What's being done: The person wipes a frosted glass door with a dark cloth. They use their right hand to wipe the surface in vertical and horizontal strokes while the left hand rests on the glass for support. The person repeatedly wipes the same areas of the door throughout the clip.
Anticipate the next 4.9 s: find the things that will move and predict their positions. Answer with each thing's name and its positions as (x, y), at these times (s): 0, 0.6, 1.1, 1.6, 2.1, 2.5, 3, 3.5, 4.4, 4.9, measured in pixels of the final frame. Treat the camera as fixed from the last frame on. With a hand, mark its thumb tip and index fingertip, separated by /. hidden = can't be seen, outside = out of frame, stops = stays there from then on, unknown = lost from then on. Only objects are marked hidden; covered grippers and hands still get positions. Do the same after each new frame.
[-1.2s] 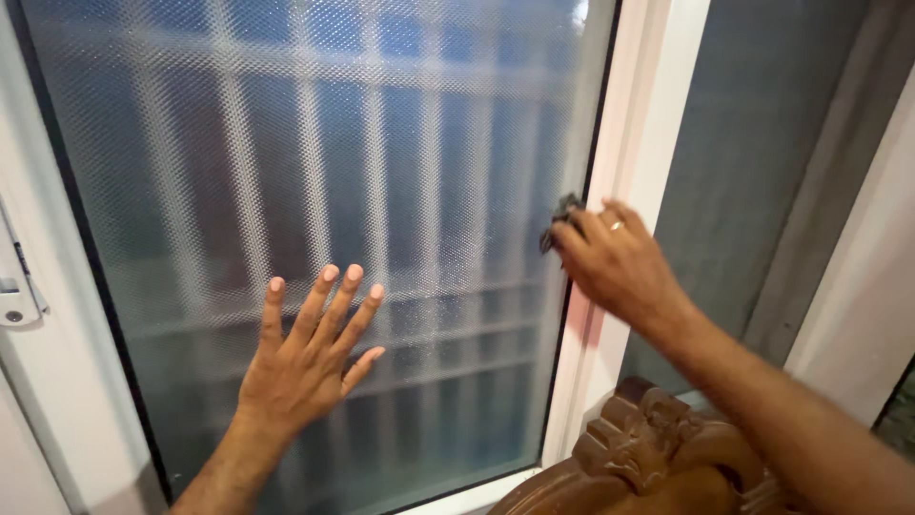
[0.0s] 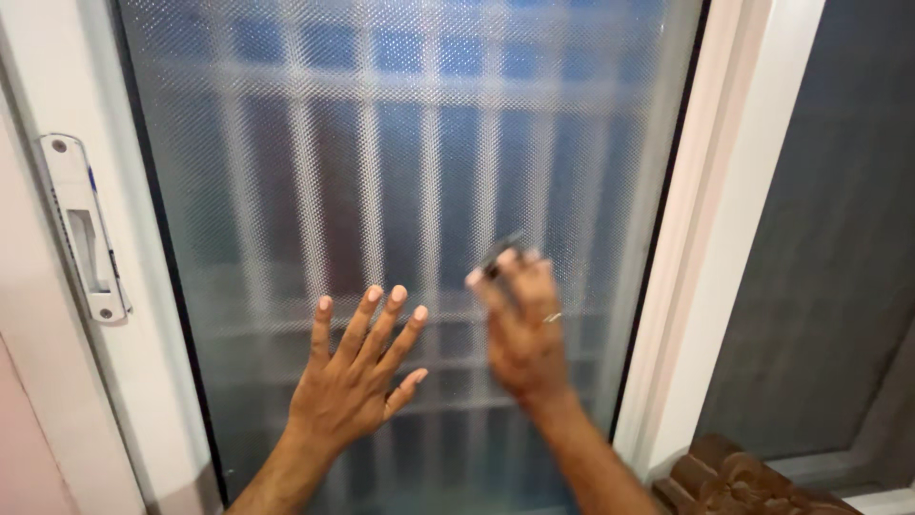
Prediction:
dark gray cloth: (503, 256) (500, 284) (526, 293) (473, 333) (468, 349) (465, 363) (468, 361) (481, 341) (456, 290) (546, 127)
right hand: (504, 302)/(481, 274) (507, 320)/(502, 294) (524, 320)/(530, 289) (472, 351)/(476, 322) (464, 361)/(472, 341) (458, 370)/(470, 350) (458, 368)/(473, 349) (472, 347)/(483, 329) (475, 320)/(451, 281) (537, 139)/(548, 78)

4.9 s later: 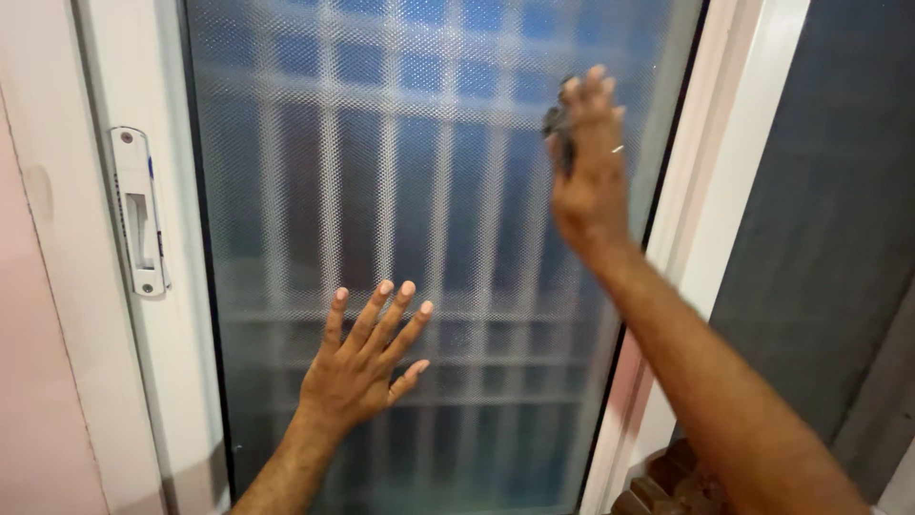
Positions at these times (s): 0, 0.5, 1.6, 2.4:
dark gray cloth: (560, 129) (584, 93) (574, 163) (460, 146)
left hand: (427, 361)/(427, 303) (427, 358)/(426, 300) (534, 268)/(546, 212) (451, 176)/(474, 145)
right hand: (552, 140)/(564, 85) (588, 125)/(573, 77) (545, 187)/(588, 128) (524, 226)/(579, 127)

